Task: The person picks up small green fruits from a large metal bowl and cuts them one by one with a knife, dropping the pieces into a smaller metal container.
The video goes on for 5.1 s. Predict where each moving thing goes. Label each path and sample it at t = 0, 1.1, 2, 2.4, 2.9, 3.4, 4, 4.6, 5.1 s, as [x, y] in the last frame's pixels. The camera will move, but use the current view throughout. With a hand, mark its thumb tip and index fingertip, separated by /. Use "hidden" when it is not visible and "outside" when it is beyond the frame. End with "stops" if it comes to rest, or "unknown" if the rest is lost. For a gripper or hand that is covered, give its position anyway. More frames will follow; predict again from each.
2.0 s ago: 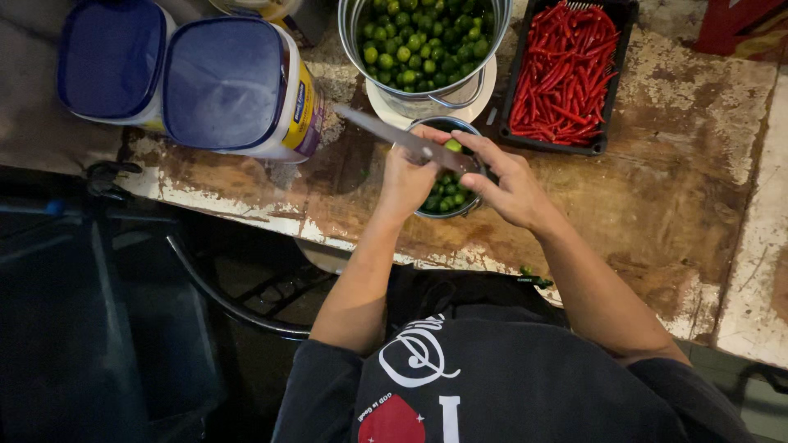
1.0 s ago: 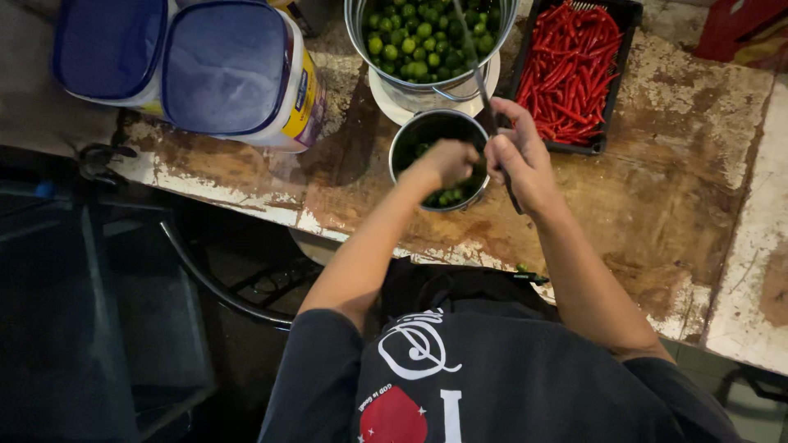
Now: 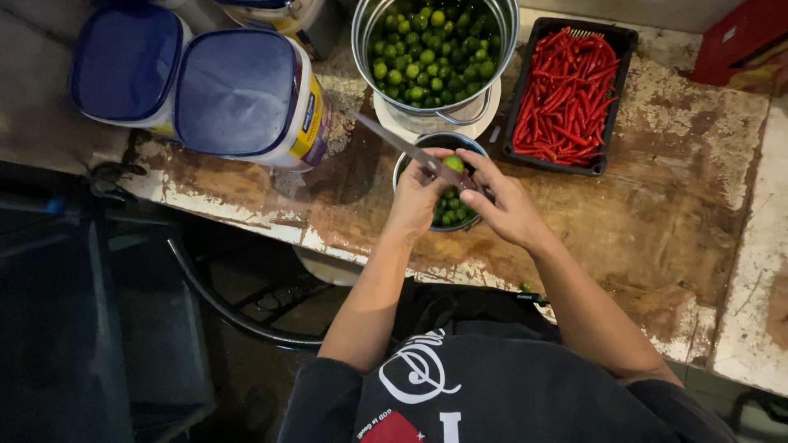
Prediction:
long kitchen knife: [431, 162] [488, 113] [492, 123] [432, 163] [432, 159] [456, 130] [486, 128] [489, 131] [429, 171]
small green citrus fruit: [453, 165] [442, 36] hidden hidden hidden hidden hidden hidden hidden
small green citrus fruit: hidden hidden [477, 158] [461, 162] [460, 163] [475, 161] hidden hidden hidden
left hand: [455, 176]/[449, 155] [449, 134]/[437, 102] [474, 168]/[474, 154] [457, 172]/[457, 154] [451, 168]/[454, 158] [464, 167]/[462, 156] [440, 210]/[442, 207] [465, 178]/[467, 151] [456, 177]/[449, 160]
right hand: [465, 196]/[465, 151] [499, 163]/[507, 124] [503, 161]/[496, 136] [468, 197]/[474, 144] [468, 195]/[467, 155] [479, 176]/[477, 164] [498, 164]/[495, 139] [502, 170]/[481, 151] [464, 201]/[467, 155]

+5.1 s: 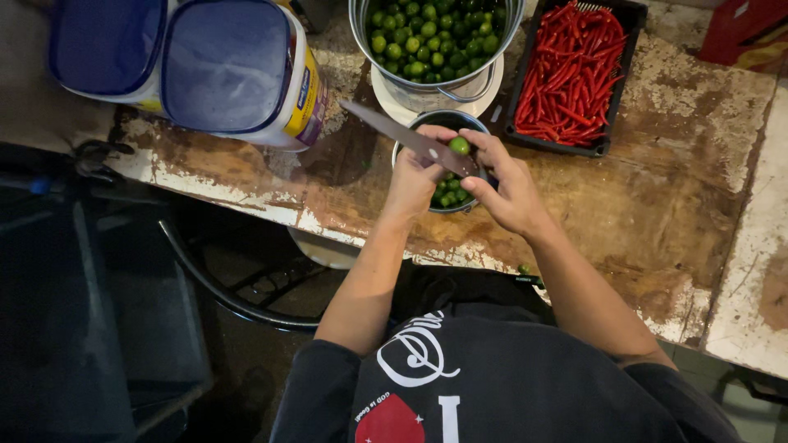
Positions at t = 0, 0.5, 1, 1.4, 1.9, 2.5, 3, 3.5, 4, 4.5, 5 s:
long kitchen knife: [428, 149] [441, 135] [520, 93] [514, 91] [456, 138] [432, 143] [457, 121] [489, 98] [482, 105] [427, 142] [438, 135]
left hand: [456, 156]/[449, 138] [451, 151]/[449, 138] [469, 131]/[465, 108] [468, 167]/[470, 163] [461, 148]/[457, 124] [455, 148]/[455, 132] [465, 151]/[463, 136] [444, 158]/[450, 154] [464, 166]/[469, 156] [455, 156]/[448, 132] [449, 151]/[451, 134]
right hand: [465, 181]/[468, 133] [463, 171]/[462, 135] [525, 123]/[517, 94] [520, 130]/[508, 112] [475, 163]/[479, 120] [466, 178]/[472, 129] [474, 162]/[477, 136] [499, 143]/[504, 106] [498, 148]/[498, 117] [463, 177]/[471, 128] [467, 176]/[467, 133]

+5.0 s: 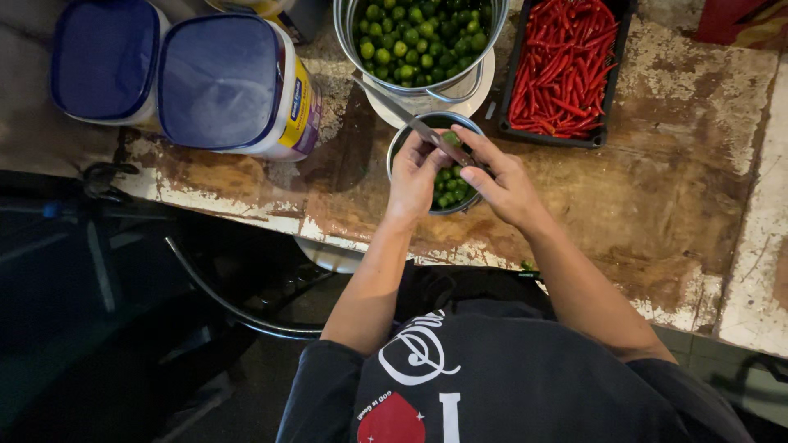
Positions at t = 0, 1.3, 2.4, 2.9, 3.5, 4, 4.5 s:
long kitchen knife: [431, 135] [462, 102] [422, 150] [422, 147] [437, 119] [493, 110] [465, 107]
small green citrus fruit: [449, 140] [451, 104] hidden hidden hidden hidden hidden
small green citrus fruit: hidden hidden [447, 144] [446, 145] [465, 144] hidden hidden
left hand: [444, 150]/[445, 133] [454, 116]/[447, 98] [448, 160]/[441, 134] [441, 156]/[438, 136] [458, 151]/[454, 132] [451, 180]/[452, 171] [457, 158]/[457, 134]
right hand: [462, 174]/[460, 131] [470, 129]/[472, 110] [459, 178]/[460, 132] [456, 178]/[454, 132] [468, 159]/[467, 135] [504, 145]/[507, 104] [493, 158]/[491, 123]

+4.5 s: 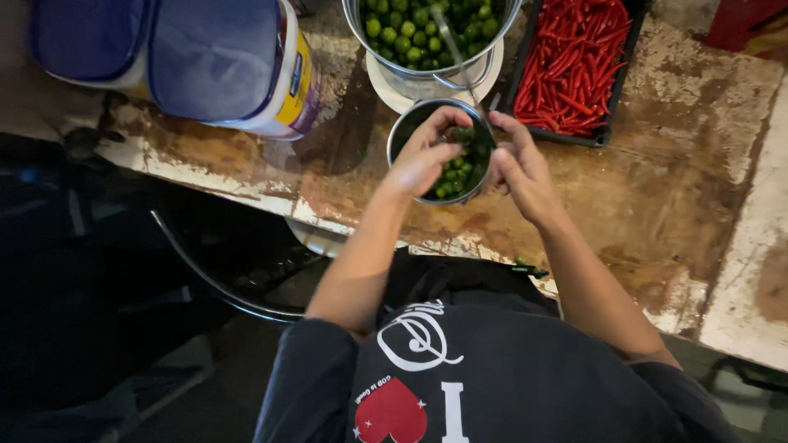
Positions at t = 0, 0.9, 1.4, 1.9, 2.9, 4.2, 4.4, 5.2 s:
long kitchen knife: [473, 98] [427, 141] [427, 142] [486, 91] [427, 135] [449, 61] [445, 72] [444, 68]
small green citrus fruit: [465, 134] [462, 138] [455, 140] [442, 19] hidden hidden hidden hidden
small green citrus fruit: hidden hidden hidden hidden [454, 136] outside hidden hidden
left hand: [460, 151]/[462, 126] [459, 150]/[453, 127] [445, 145]/[448, 135] [446, 103]/[428, 59] [450, 155]/[449, 129] [444, 63]/[428, 14] [433, 97]/[433, 85] [463, 134]/[459, 124]
right hand: [498, 153]/[497, 117] [462, 178]/[475, 122] [463, 175]/[465, 132] [497, 139]/[509, 90] [463, 169]/[468, 122] [480, 108]/[497, 56] [470, 111]/[488, 59] [470, 109]/[482, 60]

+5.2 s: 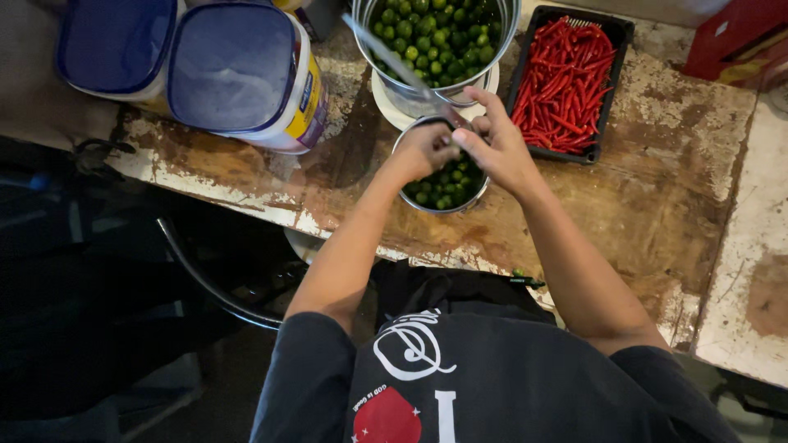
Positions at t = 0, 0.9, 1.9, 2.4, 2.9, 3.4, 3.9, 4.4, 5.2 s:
long kitchen knife: [433, 98] [417, 100] [447, 96] [438, 144] [468, 111] [424, 112] [445, 87] [449, 106] [425, 110]
small green citrus fruit: [446, 140] [445, 111] [434, 87] hidden hidden hidden hidden hidden hidden
small green citrus fruit: hidden hidden hidden hidden [457, 128] [443, 117] [450, 105] hidden hidden
left hand: [452, 159]/[448, 150] [447, 124]/[436, 102] [447, 107]/[444, 91] [453, 145]/[452, 137] [455, 138]/[460, 117] [437, 125]/[439, 119] [449, 111]/[443, 92] [447, 156]/[446, 158] [449, 125]/[444, 103]
right hand: [457, 136]/[469, 92] [457, 141]/[453, 98] [466, 130]/[461, 101] [462, 169]/[477, 120] [481, 145]/[484, 118] [459, 151]/[454, 112] [460, 118]/[459, 101] [467, 129]/[471, 94] [460, 146]/[462, 98]

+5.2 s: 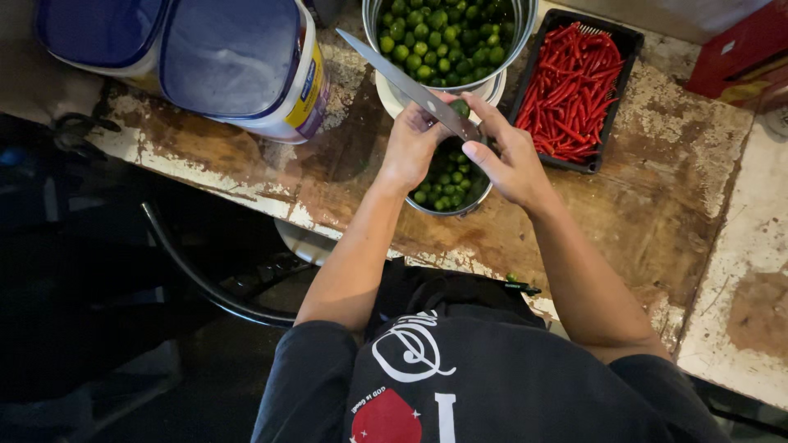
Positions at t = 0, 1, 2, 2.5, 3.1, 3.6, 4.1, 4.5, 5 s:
long kitchen knife: [433, 106] [488, 85] [430, 119] [429, 122] [424, 107] [492, 21] [452, 116] [472, 106] [469, 106]
small green citrus fruit: hidden hidden [455, 124] [455, 130] [452, 125] [504, 31] hidden hidden hidden
left hand: [454, 124]/[451, 100] [456, 132]/[452, 121] [452, 141]/[449, 113] [451, 143]/[449, 122] [447, 135]/[447, 127] [440, 152]/[444, 120] [446, 157]/[442, 158] [442, 168]/[436, 151] [451, 152]/[456, 130]
right hand: [466, 147]/[471, 97] [497, 121]/[522, 64] [467, 157]/[467, 114] [464, 162]/[463, 117] [459, 149]/[456, 122] [495, 40]/[501, 18] [467, 137]/[467, 113] [486, 141]/[479, 131] [484, 150]/[474, 132]

